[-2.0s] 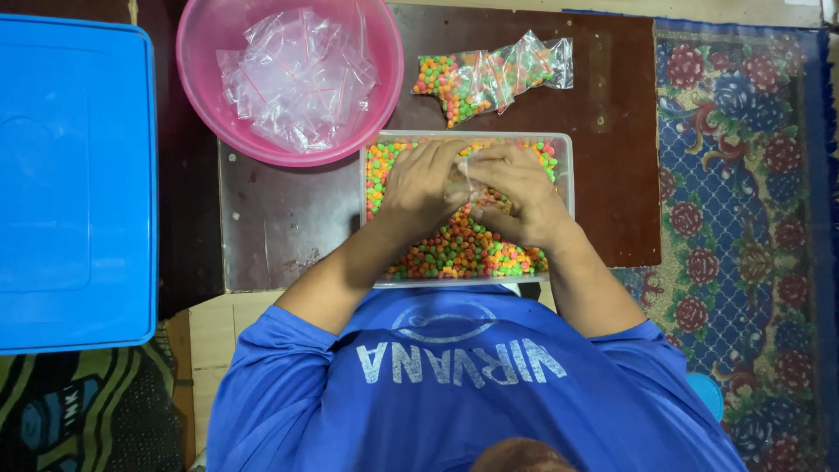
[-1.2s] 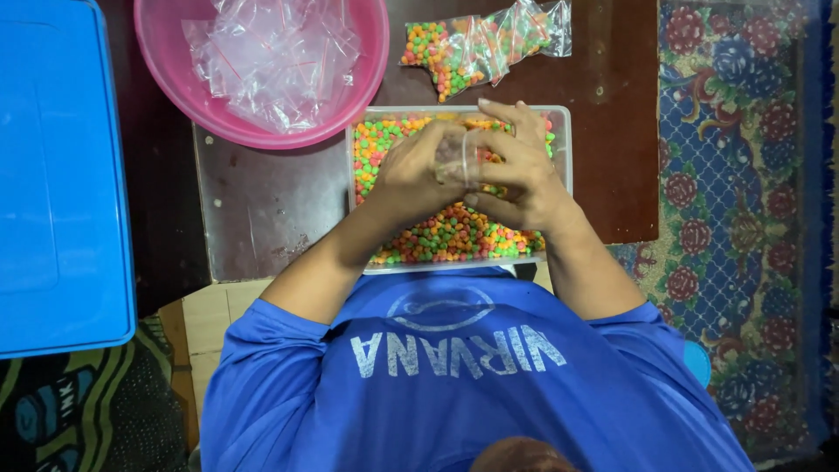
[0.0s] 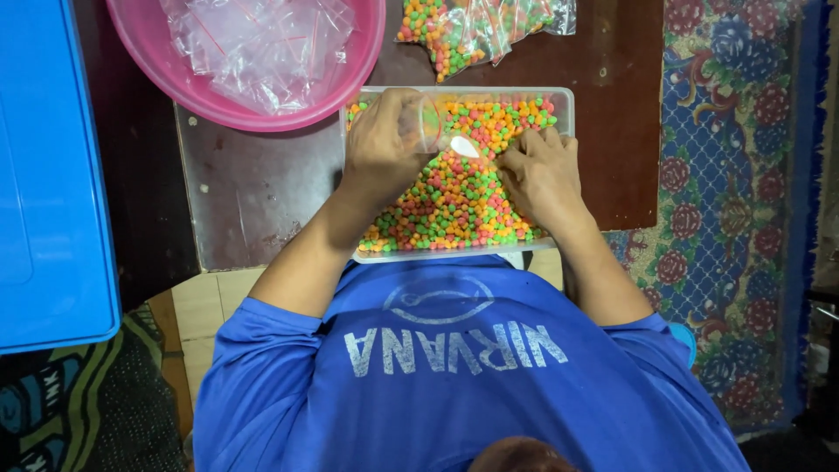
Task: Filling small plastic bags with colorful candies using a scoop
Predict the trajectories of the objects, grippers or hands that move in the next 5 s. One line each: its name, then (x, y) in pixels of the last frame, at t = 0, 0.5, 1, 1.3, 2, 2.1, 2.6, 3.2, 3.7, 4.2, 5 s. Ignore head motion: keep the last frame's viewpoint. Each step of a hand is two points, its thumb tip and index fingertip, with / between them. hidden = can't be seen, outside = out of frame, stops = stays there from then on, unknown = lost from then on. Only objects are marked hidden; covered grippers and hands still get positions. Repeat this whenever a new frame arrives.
small clear zip bag: (418, 125) (409, 118) (401, 113) (404, 114) (418, 130) (415, 128) (428, 138) (441, 159) (454, 169) (443, 147) (402, 106)
clear plastic spoon: (475, 152) (474, 154) (436, 232) (454, 184) (494, 150) (496, 151) (496, 142) (515, 111) (470, 129) (507, 112) (498, 179)
left hand: (450, 129)/(422, 105) (438, 130)/(411, 95) (436, 130)/(403, 88) (437, 132)/(407, 89) (461, 166)/(418, 95) (459, 160)/(418, 102) (467, 179)/(431, 99) (468, 167)/(435, 136) (465, 192)/(457, 142) (467, 177)/(448, 121) (427, 120)/(392, 69)
right hand: (500, 171)/(509, 172) (497, 161)/(506, 163) (464, 224)/(461, 224) (507, 198)/(497, 212) (520, 161)/(519, 152) (528, 163)/(526, 154) (521, 147)/(528, 146) (514, 133)/(507, 132) (475, 151)/(484, 167) (525, 124)/(507, 131) (520, 171)/(530, 182)

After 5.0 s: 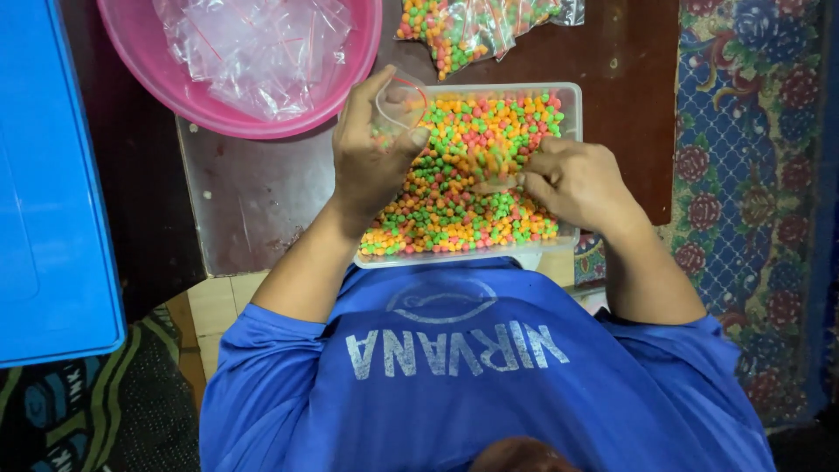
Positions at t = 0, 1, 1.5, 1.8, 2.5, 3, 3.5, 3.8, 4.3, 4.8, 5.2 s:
small clear zip bag: (399, 111) (418, 122) (427, 130) (442, 146) (432, 135) (427, 132) (407, 120) (407, 124) (408, 123) (409, 130) (411, 129)
clear plastic spoon: (502, 181) (485, 185) (503, 152) (497, 134) (509, 118) (461, 179) (471, 150) (458, 176) (440, 179) (494, 167) (482, 147)
left hand: (424, 127)/(388, 73) (449, 150)/(414, 84) (466, 162)/(427, 90) (472, 180)/(449, 111) (456, 151)/(433, 106) (460, 154)/(430, 94) (447, 146)/(401, 84) (449, 148)/(409, 96) (451, 161)/(403, 77) (454, 152)/(404, 97) (457, 156)/(408, 98)
right hand: (525, 173)/(535, 183) (512, 167)/(505, 169) (543, 145)/(531, 140) (531, 121)/(519, 120) (550, 108)/(536, 106) (490, 166)/(476, 171) (507, 136)/(495, 133) (489, 156)/(479, 172) (469, 151)/(464, 173) (520, 158)/(522, 163) (507, 143)/(501, 141)

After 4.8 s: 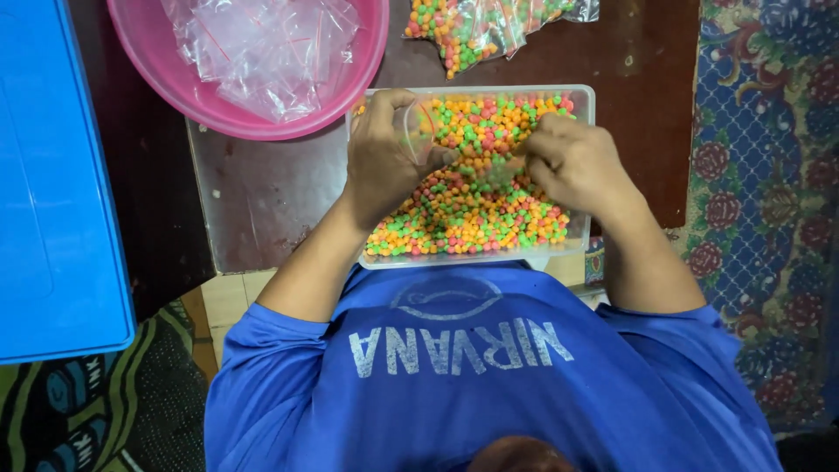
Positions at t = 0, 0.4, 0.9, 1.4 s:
small clear zip bag: (417, 132) (419, 132) (430, 138) (438, 147)
clear plastic spoon: (503, 169) (492, 149) (485, 166) (501, 144)
left hand: (462, 156)/(412, 99) (465, 159)/(416, 99) (469, 152)/(424, 111) (461, 147)/(427, 130)
right hand: (530, 160)/(532, 165) (517, 144)/(511, 142) (515, 154)/(505, 155) (534, 136)/(529, 130)

